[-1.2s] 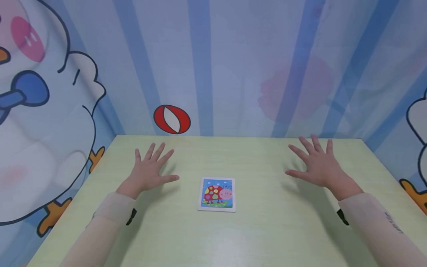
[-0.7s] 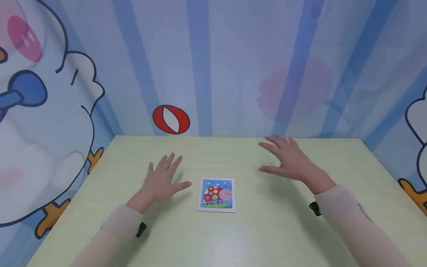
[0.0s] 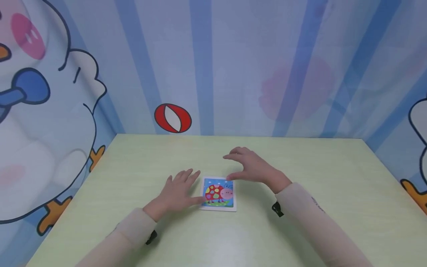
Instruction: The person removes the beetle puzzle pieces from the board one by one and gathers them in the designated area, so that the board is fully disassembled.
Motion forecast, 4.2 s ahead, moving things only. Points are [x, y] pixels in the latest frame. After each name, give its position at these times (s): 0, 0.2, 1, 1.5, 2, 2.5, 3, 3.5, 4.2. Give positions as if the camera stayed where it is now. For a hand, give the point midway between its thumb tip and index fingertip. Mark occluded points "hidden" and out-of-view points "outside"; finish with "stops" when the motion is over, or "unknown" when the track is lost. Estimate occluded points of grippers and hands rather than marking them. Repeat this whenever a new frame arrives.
right hand: [224, 166] [218, 170] [208, 179] stops

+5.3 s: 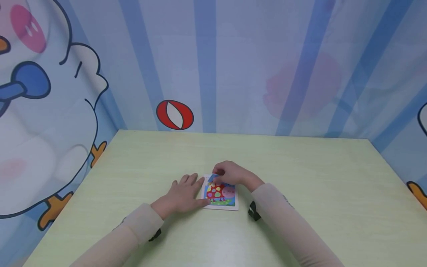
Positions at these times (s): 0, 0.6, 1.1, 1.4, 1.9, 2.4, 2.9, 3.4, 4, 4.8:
blue corner puzzle piece with yellow spot: [213, 179] [223, 175] [250, 173] [263, 172] [269, 171] stops
right hand: [213, 176] [223, 174] [247, 171] [259, 167] [264, 165] [265, 166] [264, 167] [264, 168] [262, 163] [233, 164]

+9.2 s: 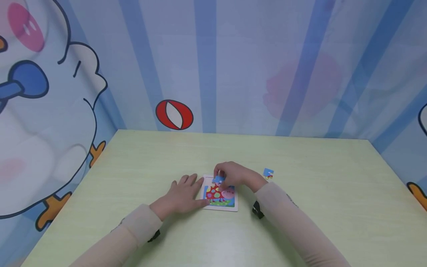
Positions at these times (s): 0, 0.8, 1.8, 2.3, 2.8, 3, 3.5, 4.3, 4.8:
blue edge puzzle piece with red tips: [218, 179] [218, 179] [219, 179] [219, 179] [222, 177] [228, 172] [261, 164] [287, 169] [284, 173]
right hand: [216, 179] [217, 178] [217, 177] [217, 176] [220, 174] [226, 170] [256, 162] [282, 165] [279, 168]

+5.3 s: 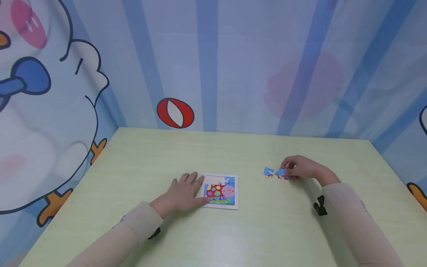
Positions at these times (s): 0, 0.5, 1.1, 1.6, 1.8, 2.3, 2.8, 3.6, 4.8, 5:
right hand: [276, 169] [276, 170] [274, 164] [264, 158] [256, 160] [237, 170] [228, 179] [225, 183] [224, 180] [225, 178]

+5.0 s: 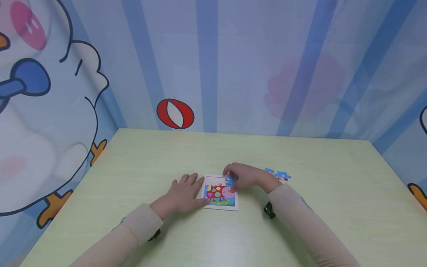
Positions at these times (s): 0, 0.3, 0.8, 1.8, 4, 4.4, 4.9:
blue corner puzzle piece with antennae: [230, 181] [230, 180] [230, 180] [251, 171] [298, 177] stops
right hand: [225, 179] [226, 179] [226, 178] [247, 165] [289, 170] stops

